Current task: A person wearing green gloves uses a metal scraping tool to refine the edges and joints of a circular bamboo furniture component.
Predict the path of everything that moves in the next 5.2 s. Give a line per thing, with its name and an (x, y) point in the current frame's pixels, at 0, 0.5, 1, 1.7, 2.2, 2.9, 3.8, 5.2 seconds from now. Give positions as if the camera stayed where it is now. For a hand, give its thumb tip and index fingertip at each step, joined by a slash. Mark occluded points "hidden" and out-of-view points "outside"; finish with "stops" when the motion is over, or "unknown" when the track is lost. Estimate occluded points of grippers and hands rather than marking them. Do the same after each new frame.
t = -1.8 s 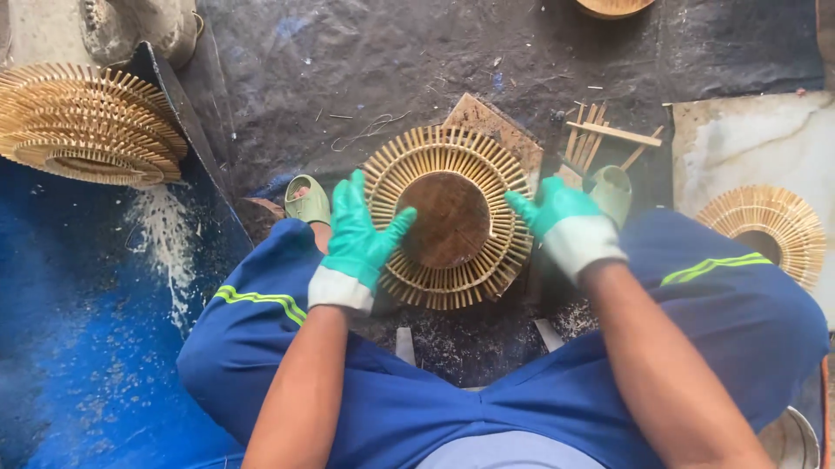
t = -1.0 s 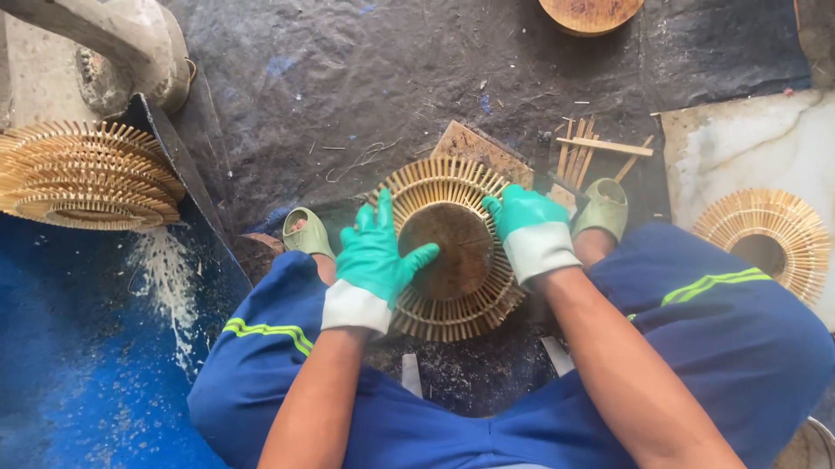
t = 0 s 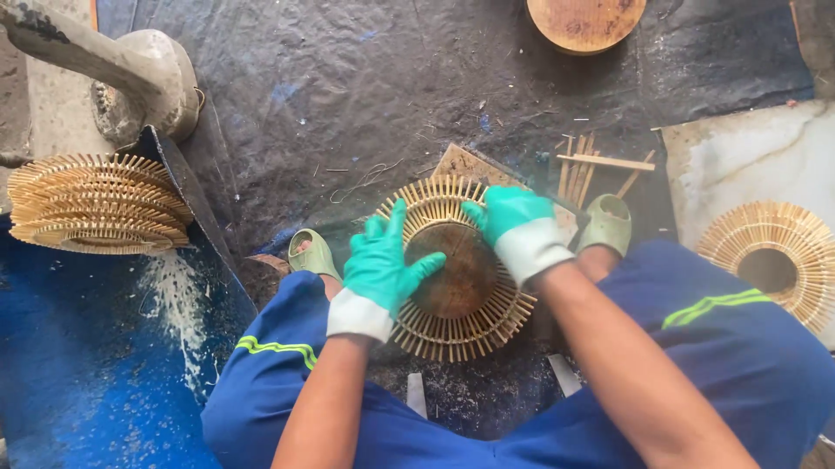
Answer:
round spoked bamboo frame with wooden center: (450, 268) (457, 257) (450, 260) (444, 262) (437, 267) (454, 246) (454, 246) (446, 244)
long dark metal scraping blade: (544, 212) (544, 212) (544, 212) (544, 212) (544, 212) (544, 212) (541, 193) (588, 203)
flat bamboo stick: (607, 162) (607, 162) (607, 162) (607, 162) (600, 167) (625, 136) (417, 192) (562, 224)
left hand: (439, 257)/(395, 202) (454, 256)/(418, 186) (360, 213)/(353, 201) (466, 242)/(445, 183) (458, 300)/(417, 232) (429, 247)/(403, 205) (380, 238)/(387, 233) (481, 269)/(448, 213)
right hand: (471, 203)/(496, 206) (465, 184)/(491, 183) (586, 159)/(605, 172) (490, 203)/(511, 211) (601, 175)/(610, 176) (635, 167)/(633, 149) (544, 212)/(555, 206) (572, 222)/(588, 219)

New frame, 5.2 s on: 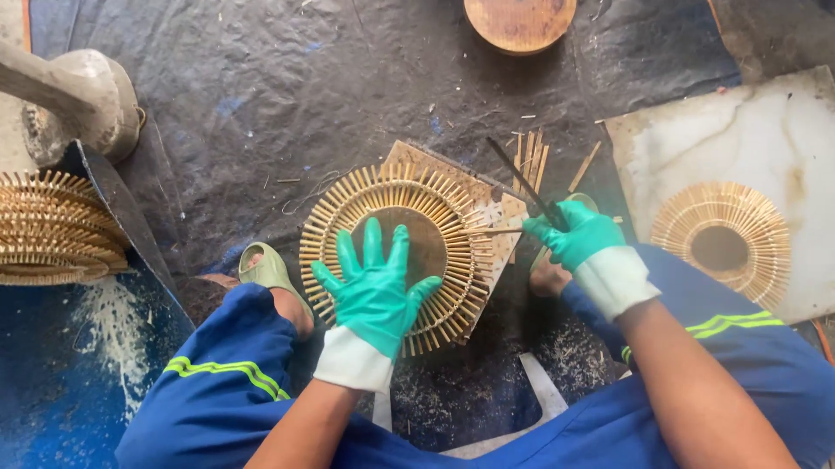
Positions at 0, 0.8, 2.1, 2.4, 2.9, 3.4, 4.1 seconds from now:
round spoked bamboo frame with wooden center: (397, 258) (403, 249) (405, 246) (408, 251) (403, 251) (396, 241) (396, 248)
long dark metal scraping blade: (541, 206) (547, 208) (546, 364) (586, 217) (553, 234) (615, 308) (610, 316)
flat bamboo stick: (519, 229) (516, 225) (498, 331) (524, 232) (506, 247) (499, 308) (483, 310)
left hand: (436, 282)/(398, 224) (431, 283)/(401, 222) (433, 287)/(404, 216) (426, 283)/(414, 220) (422, 285)/(408, 217) (425, 285)/(410, 216) (423, 290)/(417, 221)
right hand: (527, 227)/(544, 222) (532, 229)/(544, 229) (525, 323)/(504, 322) (560, 213)/(567, 214) (528, 240)/(552, 241) (519, 278)/(500, 268) (504, 287)/(490, 277)

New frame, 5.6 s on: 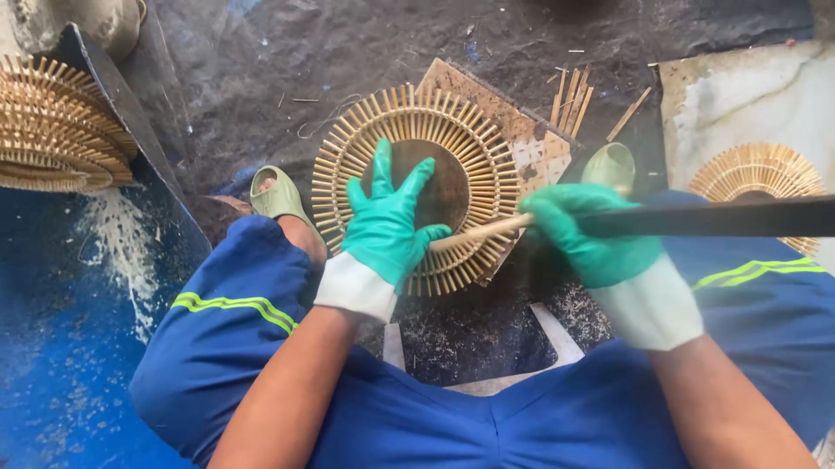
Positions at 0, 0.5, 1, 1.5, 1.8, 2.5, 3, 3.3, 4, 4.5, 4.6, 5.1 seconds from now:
long dark metal scraping blade: (678, 220) (681, 222) (601, 162) (620, 155) (592, 164) (598, 311) (548, 347) (554, 337) (549, 331) (550, 338) (541, 346) (543, 334)
flat bamboo stick: (515, 223) (516, 240) (529, 197) (537, 187) (528, 206) (539, 270) (510, 338) (519, 339) (514, 309) (515, 323) (508, 335) (511, 312)
left hand: (444, 240)/(430, 164) (435, 250)/(443, 180) (442, 245)/(434, 170) (449, 243)/(431, 174) (443, 241)/(433, 172) (450, 229)/(412, 152) (444, 230)/(409, 146) (435, 237)/(419, 158) (433, 239)/(433, 164) (452, 225)/(426, 151) (449, 223)/(423, 149) (433, 234)/(431, 165)
right hand: (545, 209)/(533, 203) (549, 219)/(539, 212) (551, 192)/(560, 203) (563, 179)/(569, 189) (547, 192)/(557, 203) (583, 259)/(561, 250) (540, 313)/(522, 290) (539, 314)/(518, 294) (540, 291)/(519, 272) (541, 316)/(521, 294) (536, 315)/(514, 299) (537, 300)/(518, 282)

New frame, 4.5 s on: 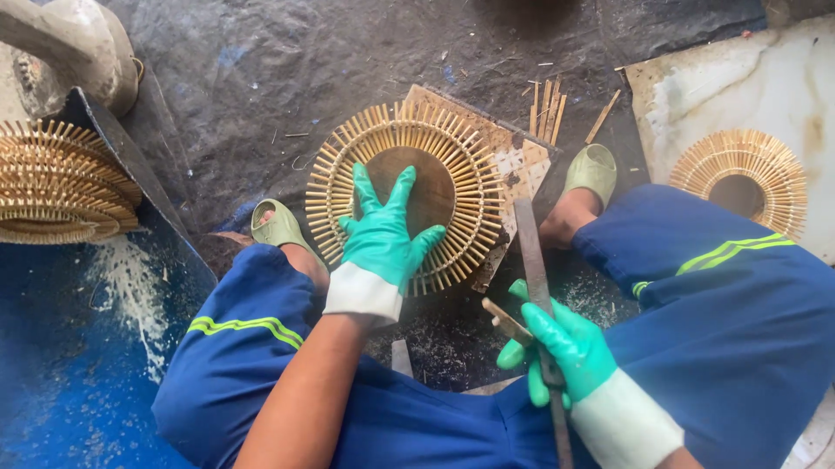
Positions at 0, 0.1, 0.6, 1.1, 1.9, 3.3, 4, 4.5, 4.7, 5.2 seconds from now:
round spoked bamboo frame with wooden center: (404, 198) (404, 195) (406, 203) (402, 197) (415, 205) (416, 212) stops
long dark metal scraping blade: (544, 334) (537, 343) (538, 331) (524, 337) (566, 166) (561, 166) (554, 167) (640, 224) (631, 249) (629, 250)
flat bamboo stick: (510, 323) (505, 335) (505, 313) (488, 318) (519, 207) (520, 204) (514, 204) (502, 245) (498, 263) (512, 249)
left hand: (441, 236)/(409, 169) (438, 234)/(406, 168) (424, 246)/(415, 182) (428, 245)/(416, 183) (435, 254)/(421, 190) (434, 258)/(423, 190) (430, 263)/(428, 204) (430, 259)/(419, 194) (429, 256)/(418, 192) (426, 260)/(424, 196)
right hand: (532, 313)/(513, 295) (527, 312)/(508, 300) (527, 298)/(509, 284) (518, 308)/(501, 293) (536, 201)/(554, 197) (534, 199)/(544, 197) (531, 197)/(540, 197) (526, 227)/(517, 216) (509, 256)/(499, 247) (527, 242)/(510, 228)

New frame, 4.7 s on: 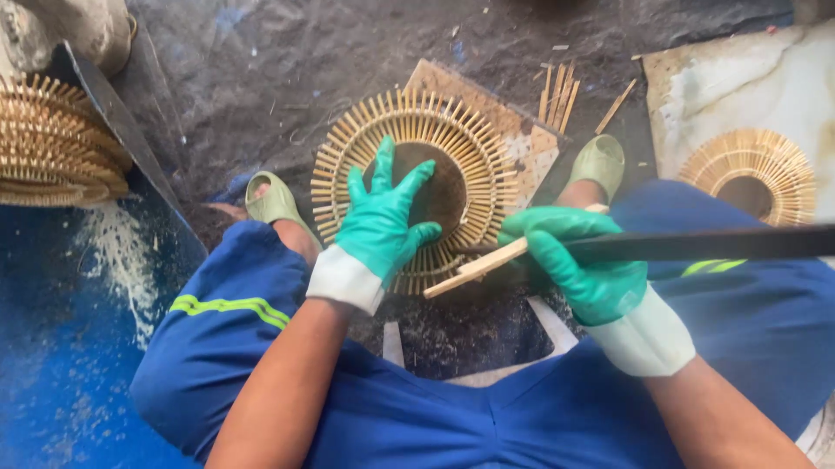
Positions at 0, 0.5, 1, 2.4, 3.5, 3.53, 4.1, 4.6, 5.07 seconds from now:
round spoked bamboo frame with wooden center: (414, 191) (417, 195) (417, 201) (418, 198) (416, 204) (418, 205) (410, 212) (430, 220) (409, 222)
long dark metal scraping blade: (659, 246) (660, 248) (658, 244) (684, 198) (594, 132) (592, 132) (597, 145) (565, 164) (494, 201)
flat bamboo stick: (511, 251) (529, 237) (503, 257) (542, 187) (544, 173) (546, 171) (541, 142) stops
left hand: (435, 239)/(427, 170) (431, 243)/(433, 175) (426, 243)/(432, 178) (429, 242)/(435, 210) (425, 237)/(422, 182) (423, 237)/(417, 179) (361, 205)/(338, 171) (290, 203)/(319, 204) (286, 192)/(323, 211)
right hand: (524, 245)/(513, 234) (546, 232)/(528, 215) (518, 245)/(501, 234) (556, 185)/(543, 163) (550, 161)/(562, 165) (548, 159)/(562, 164) (558, 150)/(563, 157) (533, 177)/(542, 182) (466, 199)/(469, 191)

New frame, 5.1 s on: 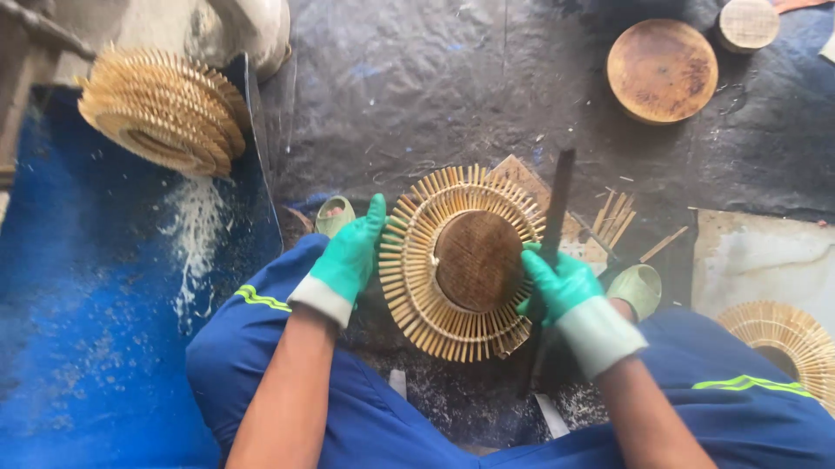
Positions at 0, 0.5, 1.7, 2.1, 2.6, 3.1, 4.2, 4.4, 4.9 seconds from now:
round spoked bamboo frame with wooden center: (470, 262) (633, 307) (467, 252) (467, 244) (468, 251) (466, 248) stops
long dark metal scraping blade: (548, 267) hidden (603, 393) (591, 383) (580, 386) (574, 402) (578, 388) (578, 394) (574, 380)
left hand: (379, 204)/(398, 230) (655, 334)/(650, 279) (490, 298)/(500, 210) (481, 299)/(509, 214) (500, 287)/(514, 219) (501, 289)/(513, 218) (499, 290)/(508, 214) (500, 289)/(510, 218) (495, 285)/(510, 222)
right hand: (526, 258)/(526, 253) (675, 261)/(641, 254) (608, 343)/(591, 322) (594, 341)/(571, 331) (588, 341)/(571, 326) (579, 356)/(565, 336) (579, 343)/(568, 324) stops

